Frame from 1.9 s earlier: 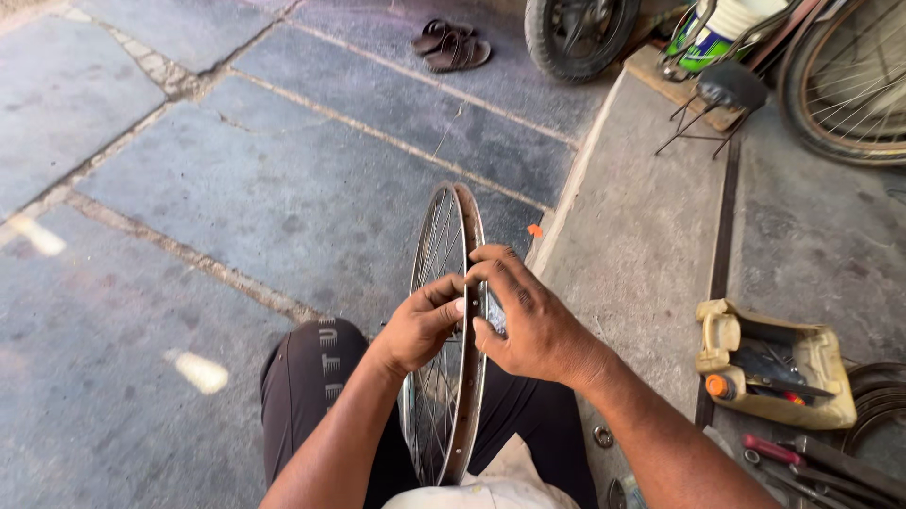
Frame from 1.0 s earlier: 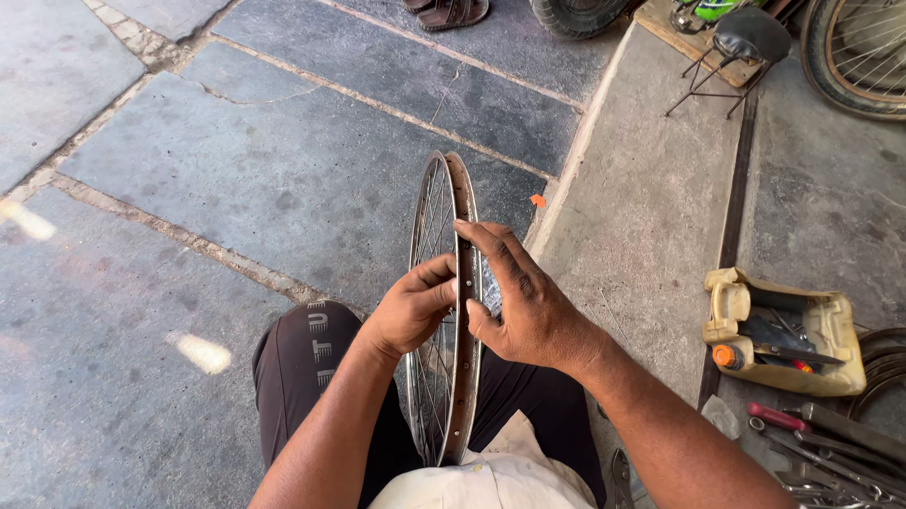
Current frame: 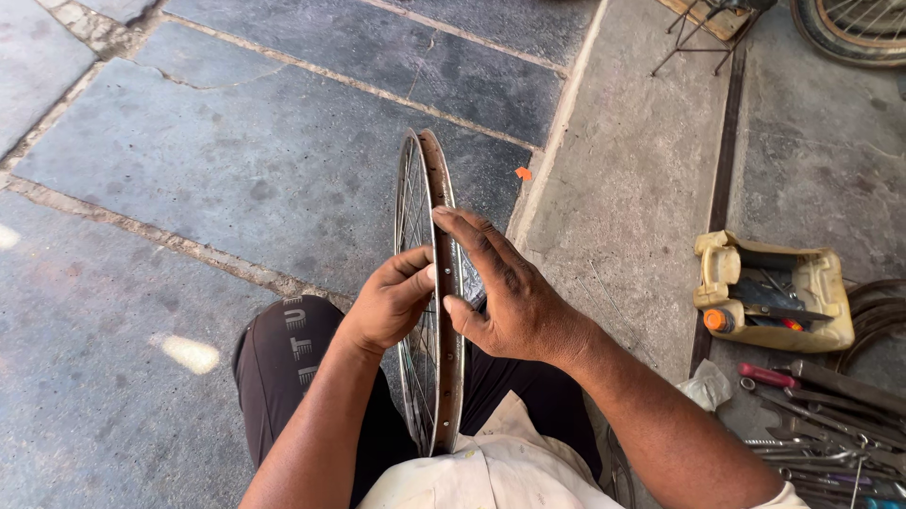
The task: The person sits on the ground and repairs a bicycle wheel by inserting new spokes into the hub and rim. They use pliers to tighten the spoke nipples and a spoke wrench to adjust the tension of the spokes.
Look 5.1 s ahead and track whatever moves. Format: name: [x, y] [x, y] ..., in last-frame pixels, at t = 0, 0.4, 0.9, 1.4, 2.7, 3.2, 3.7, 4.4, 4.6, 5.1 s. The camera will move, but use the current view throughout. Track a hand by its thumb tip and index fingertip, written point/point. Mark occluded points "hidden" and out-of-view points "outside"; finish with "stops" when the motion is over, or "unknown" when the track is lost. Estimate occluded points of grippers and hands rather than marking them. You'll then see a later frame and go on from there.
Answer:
spoked bicycle wheel: [430, 291] [422, 267] [419, 262] [434, 273] [409, 307] [432, 271] [437, 282] [440, 246] stops
silver pliers: [620, 448] [620, 448] [624, 434] [627, 423] [589, 348] hidden hidden [555, 318] [558, 319] [562, 321]
left hand: [439, 270]/[456, 256] [408, 263]/[419, 253] [412, 257]/[416, 236] [418, 258]/[437, 256] [474, 310]/[435, 274] [469, 361]/[444, 319] [462, 350]/[438, 318] [533, 330]/[519, 300] stops
right hand: [449, 300]/[445, 215] [638, 282]/[645, 269] [623, 442]/[630, 440] [615, 432]/[634, 428] [570, 369]/[571, 363] unknown

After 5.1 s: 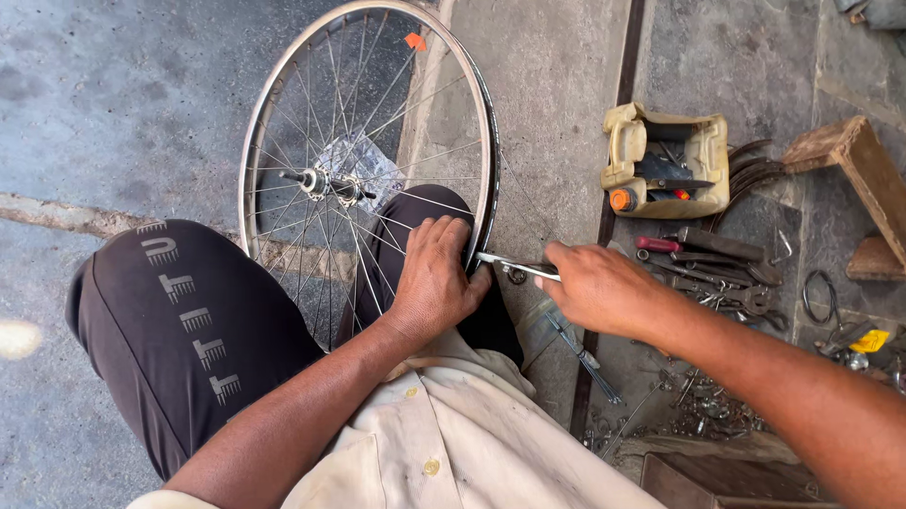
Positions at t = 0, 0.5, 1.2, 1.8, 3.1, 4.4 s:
spoked bicycle wheel: [361, 181] [355, 188] [355, 195] [346, 193] stops
silver pliers: [521, 266] [518, 267] [515, 256] [515, 257] [539, 261] [507, 248]
right hand: [540, 280]/[559, 268] [538, 281]/[550, 273] [554, 275]/[552, 269] [534, 274]/[561, 265] [556, 282]/[566, 277] [534, 262]/[534, 245]

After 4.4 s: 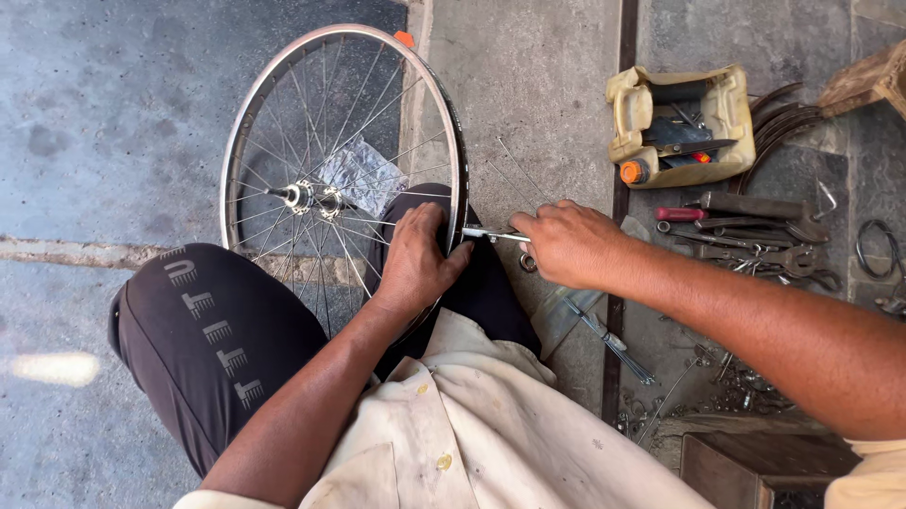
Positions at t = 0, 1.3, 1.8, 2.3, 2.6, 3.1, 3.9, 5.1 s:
spoked bicycle wheel: [337, 195] [342, 196] [341, 197] [339, 186] [334, 166] [365, 207] [351, 219] [266, 222]
silver pliers: [500, 236] [497, 224] [491, 245] [545, 286] hidden hidden hidden hidden
round metal spoke wrench: [527, 263] [527, 263] [527, 263] [527, 263] [527, 263] [527, 263] [524, 280] [269, 215]
left hand: [467, 250]/[441, 233] [464, 248]/[441, 232] [463, 254]/[440, 230] [441, 214]/[414, 198] [302, 161]/[308, 146] [353, 194]/[358, 182] [328, 201]/[345, 194] [188, 220]/[196, 192]
right hand: [527, 247]/[526, 231] [532, 221]/[516, 190] [512, 253]/[532, 248] [549, 305]/[556, 298] [541, 343]/[533, 328] [520, 285]/[522, 274] [518, 291]/[528, 274] [272, 244]/[268, 211]

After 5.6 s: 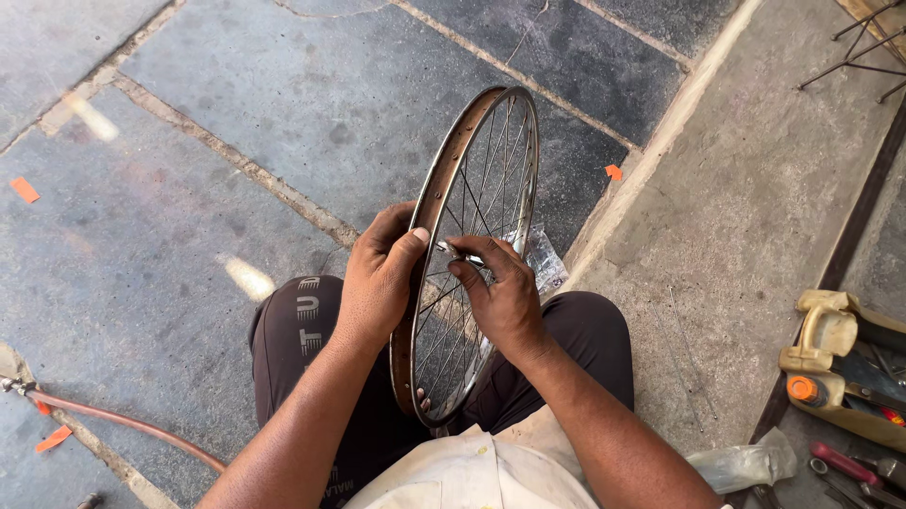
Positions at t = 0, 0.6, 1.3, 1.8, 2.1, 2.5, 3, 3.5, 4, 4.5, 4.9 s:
spoked bicycle wheel: [464, 257] [466, 266] [473, 272] [476, 272] [478, 273] [472, 277] [471, 267] [466, 267] [472, 266] [473, 260] [466, 251]
round metal spoke wrench: [456, 250] [447, 259] [462, 276] [474, 285] [471, 290] [469, 280] [452, 268] [439, 278] [544, 249] [654, 305] [631, 379]
left hand: [421, 233]/[427, 213] [422, 259]/[429, 219] [429, 276]/[437, 228] [440, 268]/[445, 227] [438, 272]/[443, 227] [437, 270]/[443, 231] [427, 262]/[434, 225] [417, 261]/[424, 228] [451, 296]/[454, 267] [446, 301]/[452, 260] [433, 292]/[439, 261]
right hand: [450, 264]/[453, 242] [450, 268]/[449, 251] [437, 268]/[442, 243] [445, 276]/[464, 248] [445, 292]/[452, 254] [447, 288]/[464, 259] [445, 294]/[449, 254] [436, 293]/[442, 268] [531, 268]/[544, 258] [638, 314]/[654, 312] [630, 387]/[634, 379]

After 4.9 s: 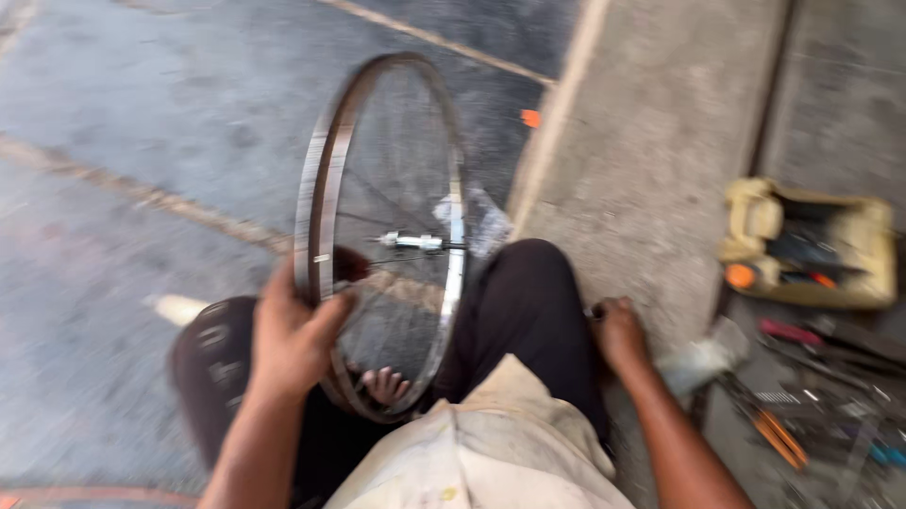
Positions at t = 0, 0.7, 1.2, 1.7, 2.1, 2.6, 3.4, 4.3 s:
spoked bicycle wheel: [385, 240] [408, 239] [396, 238] [375, 234] stops
round metal spoke wrench: [596, 311] [603, 331] stops
thin metal spoke: hidden [639, 262] [634, 276] [626, 223] [545, 244] [482, 283] [465, 300] [465, 290]
left hand: [347, 296]/[347, 262] [404, 304]/[386, 259] [384, 296]/[369, 254] [394, 294]/[380, 261] [462, 297]/[459, 295] [469, 300]/[473, 282] [447, 290]/[452, 281] [452, 268]/[454, 268]
right hand: [596, 319]/[598, 310] [642, 290]/[643, 290] [629, 296]/[647, 288] [614, 235]/[608, 230] [558, 236]/[550, 228] [504, 288]/[489, 277] [486, 314]/[478, 313] [491, 308]/[481, 309]

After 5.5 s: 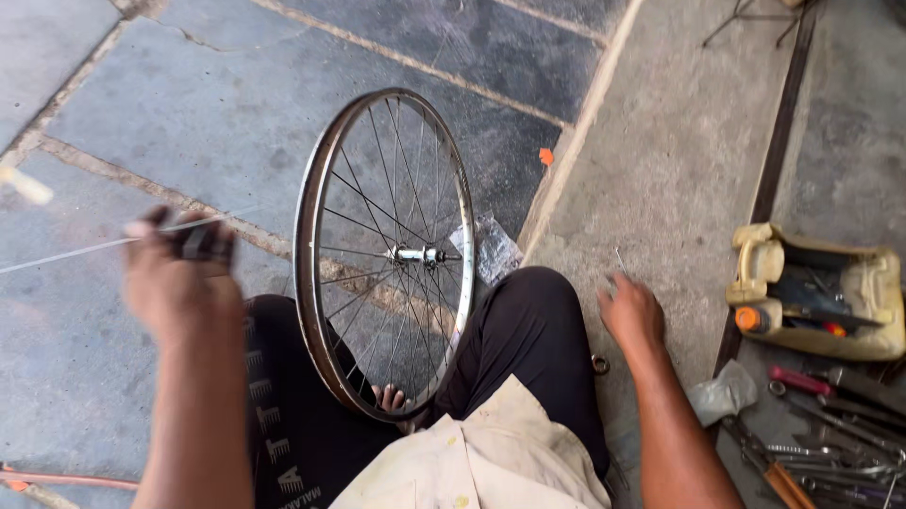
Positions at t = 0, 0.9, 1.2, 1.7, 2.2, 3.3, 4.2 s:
spoked bicycle wheel: [386, 254] [404, 261] [404, 261] [401, 261] [399, 261] [414, 259] [429, 273]
thin metal spoke: [127, 240] [329, 242] [363, 243] [372, 256] [372, 258] [529, 297] hidden
left hand: [140, 226]/[173, 211] [327, 239]/[341, 240] [362, 236]/[370, 243] [377, 249]/[380, 257] [374, 250]/[376, 259] [408, 265]/[408, 262] [407, 209]/[405, 177]
right hand: [596, 292]/[607, 277] [451, 243]/[442, 237] [452, 248]/[441, 238] [454, 247]/[441, 239] [455, 249]/[442, 239] [567, 312]/[567, 303] [446, 340]/[449, 331]

